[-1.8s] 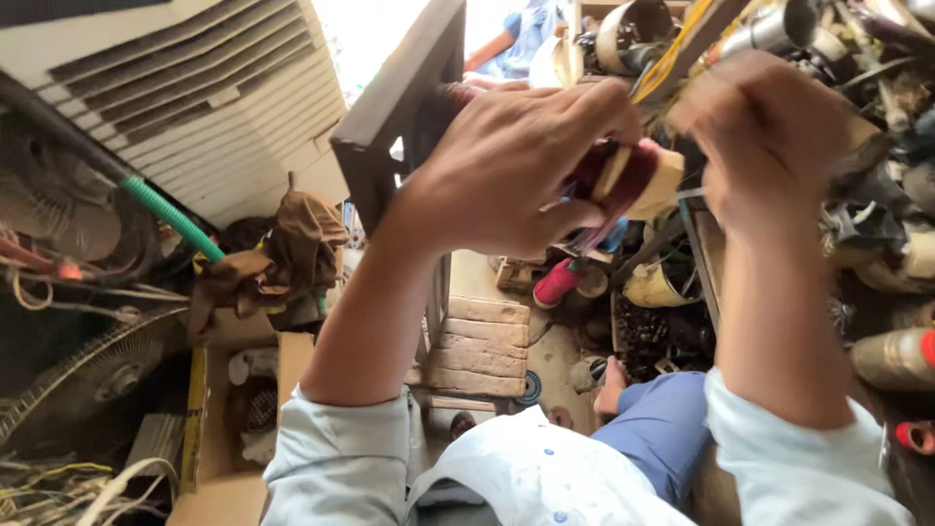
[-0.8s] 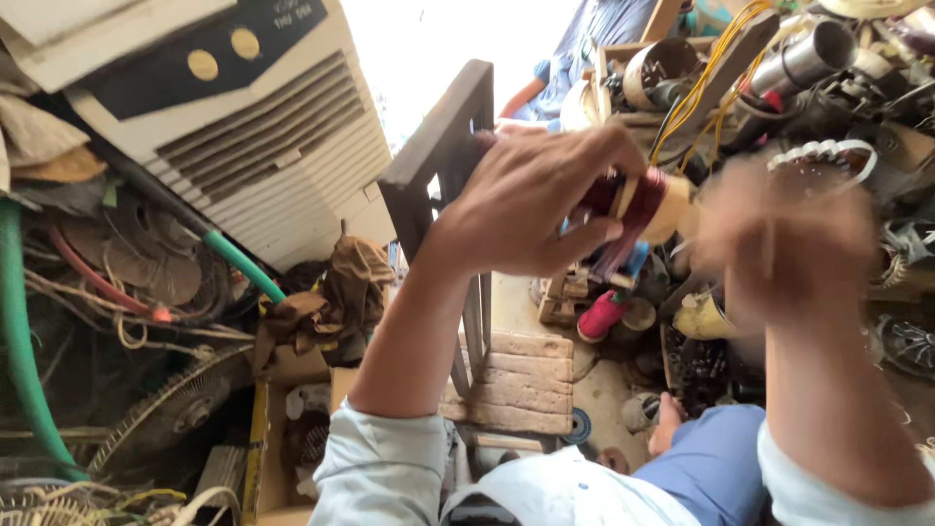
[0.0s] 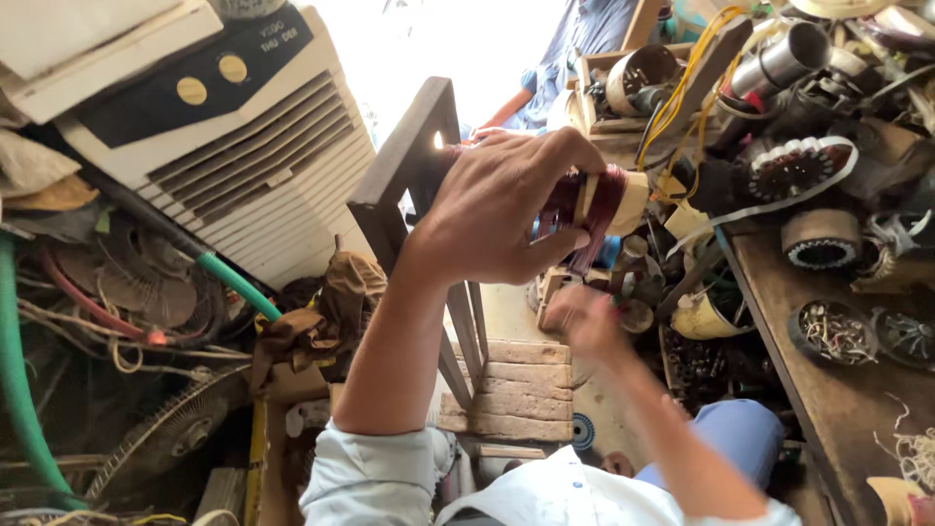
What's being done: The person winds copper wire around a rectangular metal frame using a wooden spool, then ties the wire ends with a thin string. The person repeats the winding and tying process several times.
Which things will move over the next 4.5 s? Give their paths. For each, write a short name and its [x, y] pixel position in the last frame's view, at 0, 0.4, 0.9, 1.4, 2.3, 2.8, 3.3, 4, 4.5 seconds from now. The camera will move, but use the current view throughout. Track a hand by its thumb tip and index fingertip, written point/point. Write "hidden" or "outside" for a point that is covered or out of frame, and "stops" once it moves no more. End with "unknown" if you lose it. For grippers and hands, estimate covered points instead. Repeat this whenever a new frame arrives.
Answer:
reddish copper winding wire: [605, 202] [623, 228] [624, 216] [623, 219] [636, 220] [628, 210] [617, 219] [604, 200] [618, 192]
left hand: [579, 224]/[599, 168] [587, 252]/[614, 189] [584, 240]/[607, 187] [590, 243]/[609, 187] [601, 249]/[625, 191] [598, 234]/[623, 185] [590, 244]/[613, 191] [585, 217]/[598, 170] [575, 216]/[595, 156]
right hand: [561, 296]/[552, 316] [658, 171]/[651, 187] [699, 222]/[692, 241] [678, 260]/[655, 297] [582, 367]/[585, 389] [566, 345]/[568, 360] [578, 317]/[562, 341] [584, 406]/[603, 409] [560, 301]/[556, 319]

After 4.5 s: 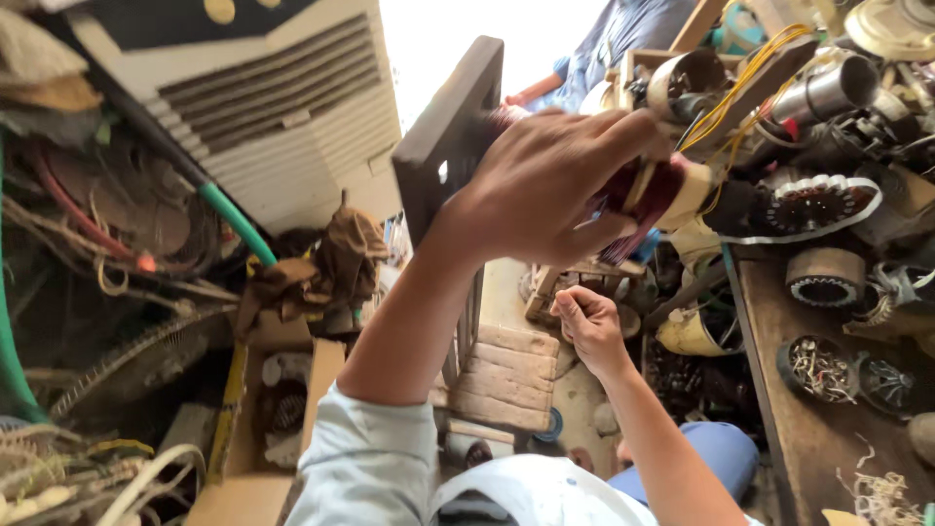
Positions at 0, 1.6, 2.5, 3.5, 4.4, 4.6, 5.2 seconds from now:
reddish copper winding wire: [657, 193] [671, 220] [501, 337] hidden hidden hidden hidden
left hand: [622, 208]/[663, 147] [633, 242]/[662, 185] [483, 387]/[504, 307] [475, 181]/[473, 181] [443, 169]/[455, 168] [458, 176]/[474, 177] [612, 388]/[581, 314]
right hand: [568, 294]/[560, 311] [705, 279]/[679, 278] [537, 311]/[536, 312] [519, 344]/[512, 347] [455, 188]/[452, 165] [467, 195]/[465, 178] [567, 345]/[563, 299]

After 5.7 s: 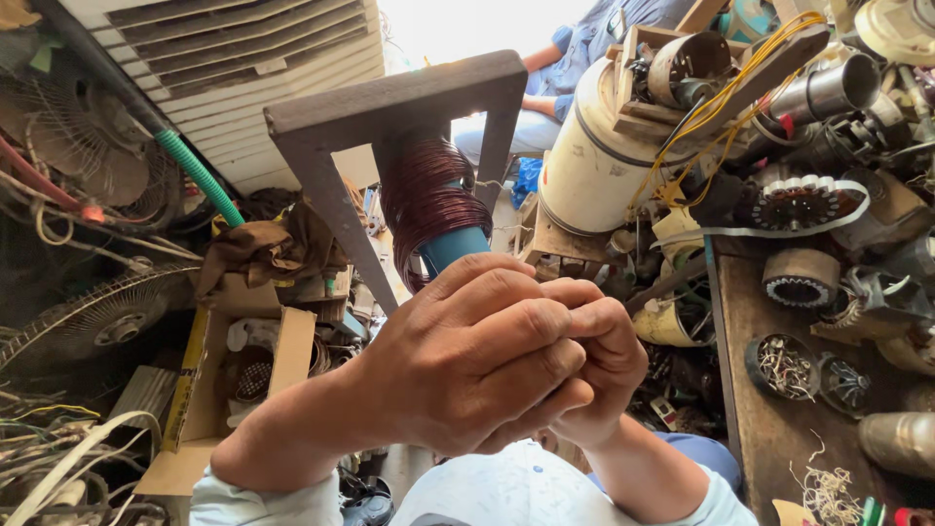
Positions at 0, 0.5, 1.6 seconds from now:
left hand: [601, 397]/[577, 350] [569, 371]/[553, 340] [566, 374]/[550, 348]
right hand: [546, 395]/[558, 324] [532, 372]/[533, 318] [525, 385]/[523, 345]

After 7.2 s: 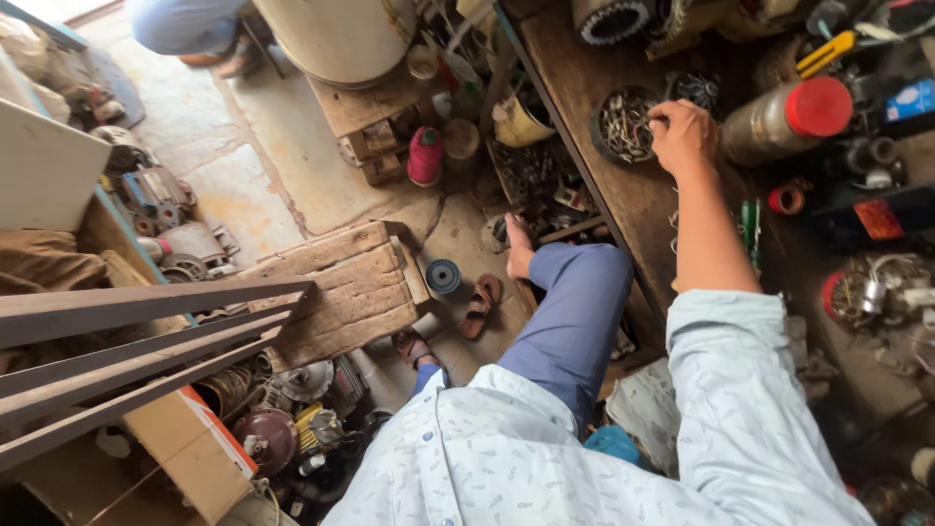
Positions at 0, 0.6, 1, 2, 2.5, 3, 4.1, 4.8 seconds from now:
short thin white string: hidden [677, 132] [631, 175] outside hidden hidden outside outside
right hand: [650, 120]/[649, 112] [684, 130]/[691, 126] [601, 159]/[607, 153] outside outside outside outside outside

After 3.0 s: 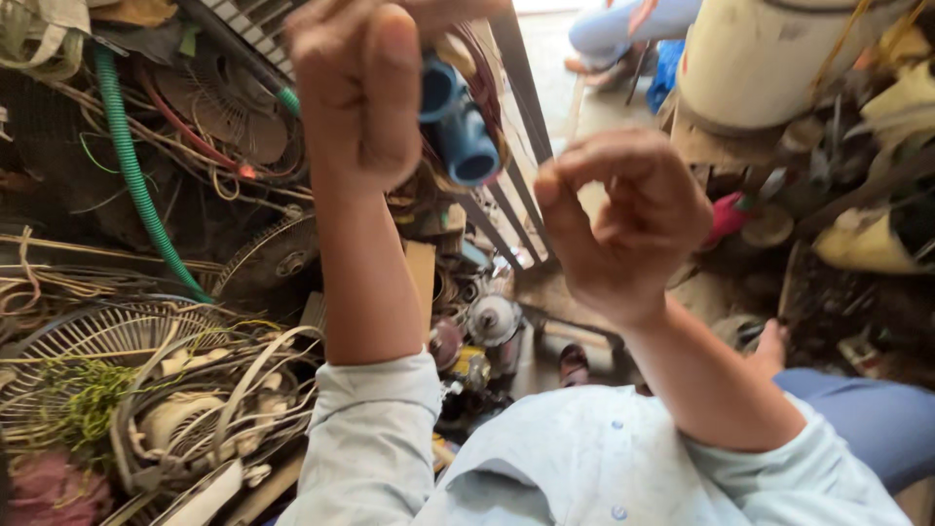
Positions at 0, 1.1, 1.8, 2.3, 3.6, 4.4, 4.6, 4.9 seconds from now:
reddish copper winding wire: hidden hidden [517, 101] hidden [541, 280] hidden hidden hidden
short thin white string: hidden [480, 96] [503, 142] hidden hidden hidden hidden hidden
left hand: [400, 26]/[467, 33] outside [432, 105]/[504, 57] [544, 270]/[599, 196] [558, 219]/[560, 214] [636, 268]/[652, 204] [637, 306]/[654, 118] [565, 245]/[611, 108]
right hand: [545, 177]/[575, 170] [493, 119]/[520, 122] [509, 156]/[538, 147] [577, 236]/[617, 238] [595, 307]/[611, 321] [587, 285]/[598, 296] [581, 279]/[601, 286] [581, 261]/[596, 270]

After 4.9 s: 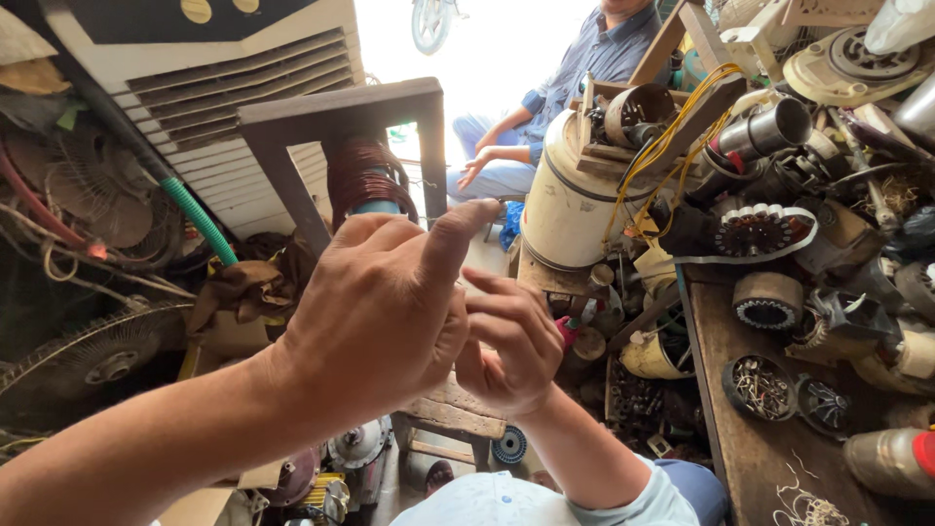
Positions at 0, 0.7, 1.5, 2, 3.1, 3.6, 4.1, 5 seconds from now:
left hand: [446, 294]/[475, 206] [458, 285]/[478, 180] [431, 315]/[500, 221] [449, 306]/[501, 209] [483, 262]/[486, 216] [484, 267]/[492, 218] [487, 302]/[479, 252] [460, 328]/[464, 277]
right hand: [455, 312]/[465, 317] [442, 335]/[462, 329] [459, 321]/[480, 325] [470, 307]/[487, 290] [539, 321]/[576, 314] unknown

